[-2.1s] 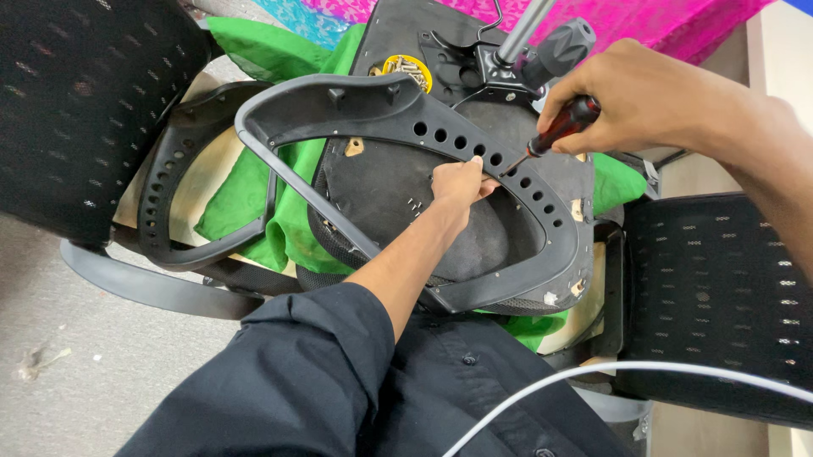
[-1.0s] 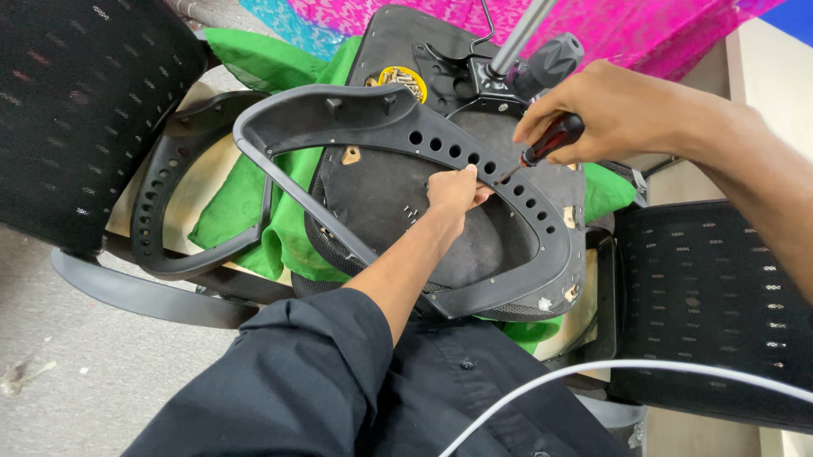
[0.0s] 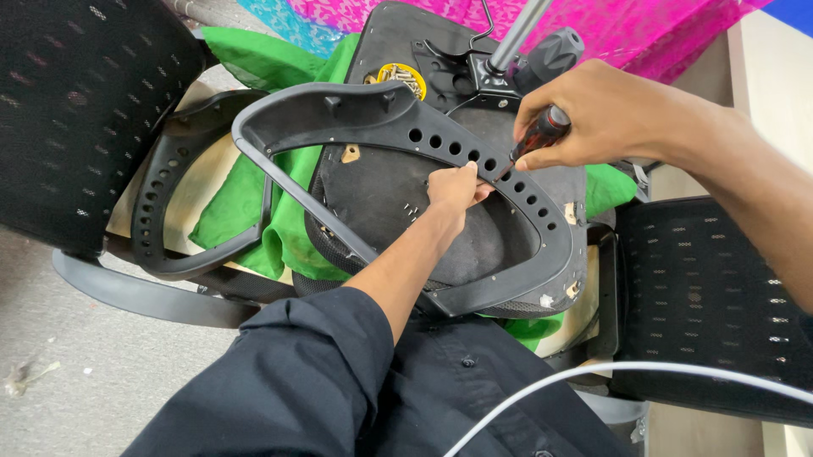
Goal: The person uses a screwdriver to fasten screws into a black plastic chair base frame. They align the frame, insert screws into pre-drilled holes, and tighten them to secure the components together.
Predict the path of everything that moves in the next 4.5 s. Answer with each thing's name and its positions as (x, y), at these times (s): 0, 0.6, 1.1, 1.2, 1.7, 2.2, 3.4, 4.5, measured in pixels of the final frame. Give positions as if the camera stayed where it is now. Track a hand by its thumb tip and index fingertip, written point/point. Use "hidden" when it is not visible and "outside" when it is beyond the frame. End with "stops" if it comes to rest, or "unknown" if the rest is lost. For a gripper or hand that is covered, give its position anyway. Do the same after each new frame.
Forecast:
right hand: (524, 172)/(527, 142) (544, 163)/(516, 144) (547, 177)/(515, 112) (528, 169)/(532, 125) (536, 153)/(532, 132) (552, 155)/(526, 139) (531, 165)/(526, 142) (552, 154)/(547, 124)

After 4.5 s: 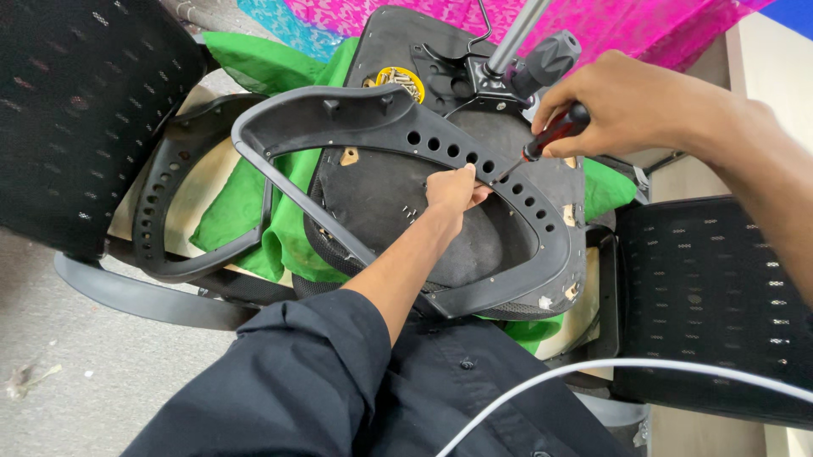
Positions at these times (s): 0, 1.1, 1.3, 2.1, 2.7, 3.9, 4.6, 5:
red and black screwdriver: (542, 141) (565, 185) (565, 184) (566, 182) (568, 181) (566, 182) (563, 184) (594, 204)
left hand: (470, 167)/(481, 180) (492, 189)/(491, 189) (493, 188)/(489, 185) (490, 187)/(493, 183) (502, 186)/(493, 184) (499, 180)/(495, 177) (395, 217)/(393, 218) (399, 186)/(394, 190)
right hand: (547, 155)/(541, 126) (579, 196)/(585, 193) (577, 192)/(585, 191) (573, 187)/(584, 187) (575, 185)/(585, 186) (573, 187)/(582, 188) (569, 191)/(581, 187) (592, 217)/(619, 207)

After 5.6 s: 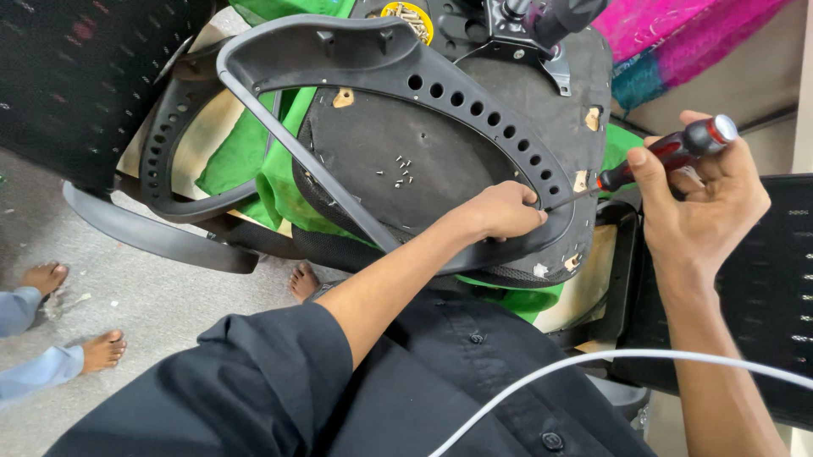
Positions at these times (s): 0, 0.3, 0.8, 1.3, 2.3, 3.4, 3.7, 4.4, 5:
red and black screwdriver: (642, 165) (638, 165) (635, 165) (632, 187) (625, 192) (620, 186) (616, 189) (621, 185) (627, 194)
left hand: (541, 219)/(529, 207) (541, 232)/(537, 215) (542, 237)/(531, 228) (542, 239)/(532, 233) (542, 238)/(528, 235) (541, 240)/(529, 235) (540, 241)/(533, 233) (540, 241)/(529, 236) (541, 241)/(534, 230)
right hand: (638, 147)/(687, 114) (626, 149)/(675, 125) (628, 156)/(652, 129) (731, 146)/(668, 185) (715, 164)/(652, 184) (686, 145)/(643, 188) (700, 157)/(651, 173) (716, 142)/(649, 186) (714, 162)/(658, 194)

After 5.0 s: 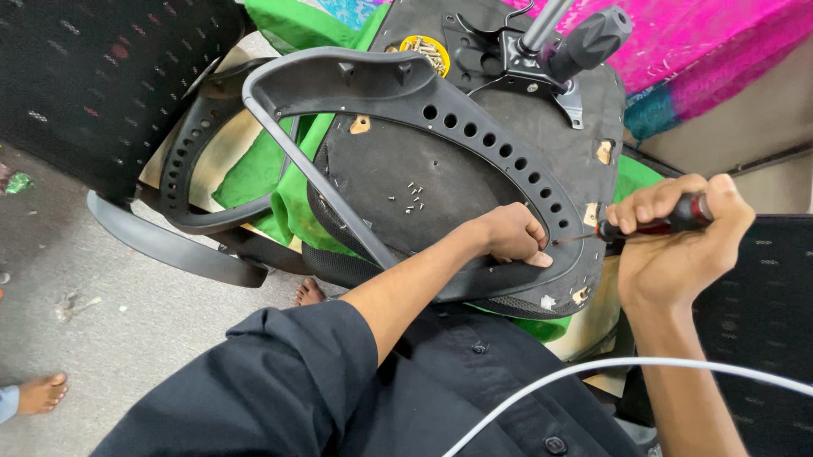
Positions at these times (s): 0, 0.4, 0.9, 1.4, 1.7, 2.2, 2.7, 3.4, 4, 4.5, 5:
red and black screwdriver: (638, 222) (643, 225) (637, 214) (633, 220) (627, 220) (619, 214) (615, 210) (634, 228) (629, 219) (634, 225) (620, 214)
left hand: (550, 263)/(544, 253) (550, 265)/(540, 258) (551, 261)/(536, 256) (548, 261)/(536, 257) (546, 262)/(528, 258) (547, 261)/(528, 257) (547, 259)/(539, 253) (546, 260)/(527, 255) (547, 259)/(543, 245) stops
right hand: (725, 195)/(669, 224) (731, 194)/(680, 235) (729, 173)/(674, 203) (727, 182)/(671, 217) (708, 184)/(662, 218) (668, 177)/(650, 224) (673, 177)/(641, 192) (719, 201)/(674, 234) (717, 188)/(675, 194) (728, 199)/(678, 213) (684, 180)/(646, 209)

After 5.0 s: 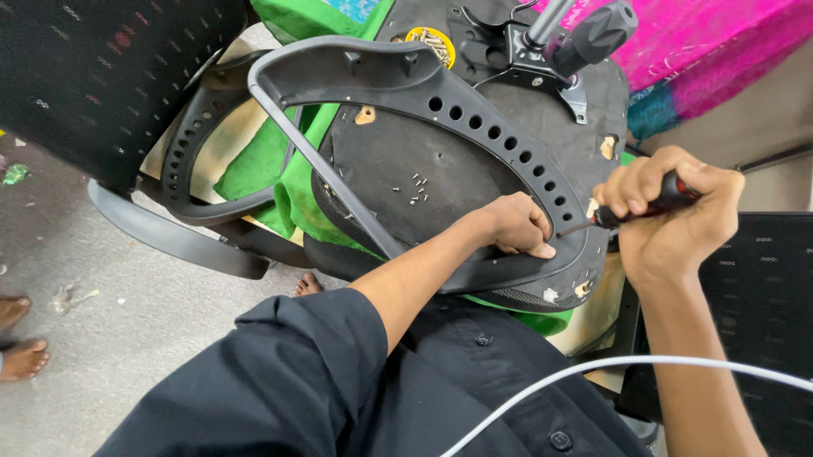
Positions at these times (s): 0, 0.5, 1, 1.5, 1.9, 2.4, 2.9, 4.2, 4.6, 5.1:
red and black screwdriver: (629, 208) (638, 236) (645, 223) (643, 224) (638, 226) (636, 221) (633, 212) (627, 212) (632, 218) (635, 217)
right hand: (695, 174)/(656, 203) (734, 224)/(679, 232) (742, 195)/(692, 224) (728, 196)/(679, 225) (726, 200)/(667, 239) (714, 203)/(683, 238) (715, 184)/(674, 211) (656, 191)/(660, 228) (685, 186)/(661, 202) (692, 163)/(666, 207)

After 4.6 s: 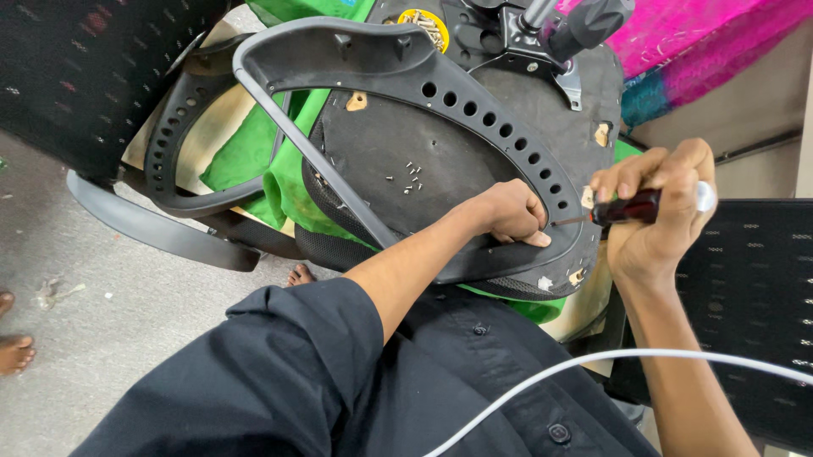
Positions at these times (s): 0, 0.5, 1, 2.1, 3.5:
left hand: (548, 242)/(540, 232) (548, 245)/(542, 234) (537, 247)/(519, 243) (548, 245)/(531, 239) (542, 245)/(531, 238)
right hand: (686, 176)/(660, 192) (694, 152)/(665, 197) (673, 169)/(673, 199) (616, 176)/(645, 178) (683, 230)/(610, 216)

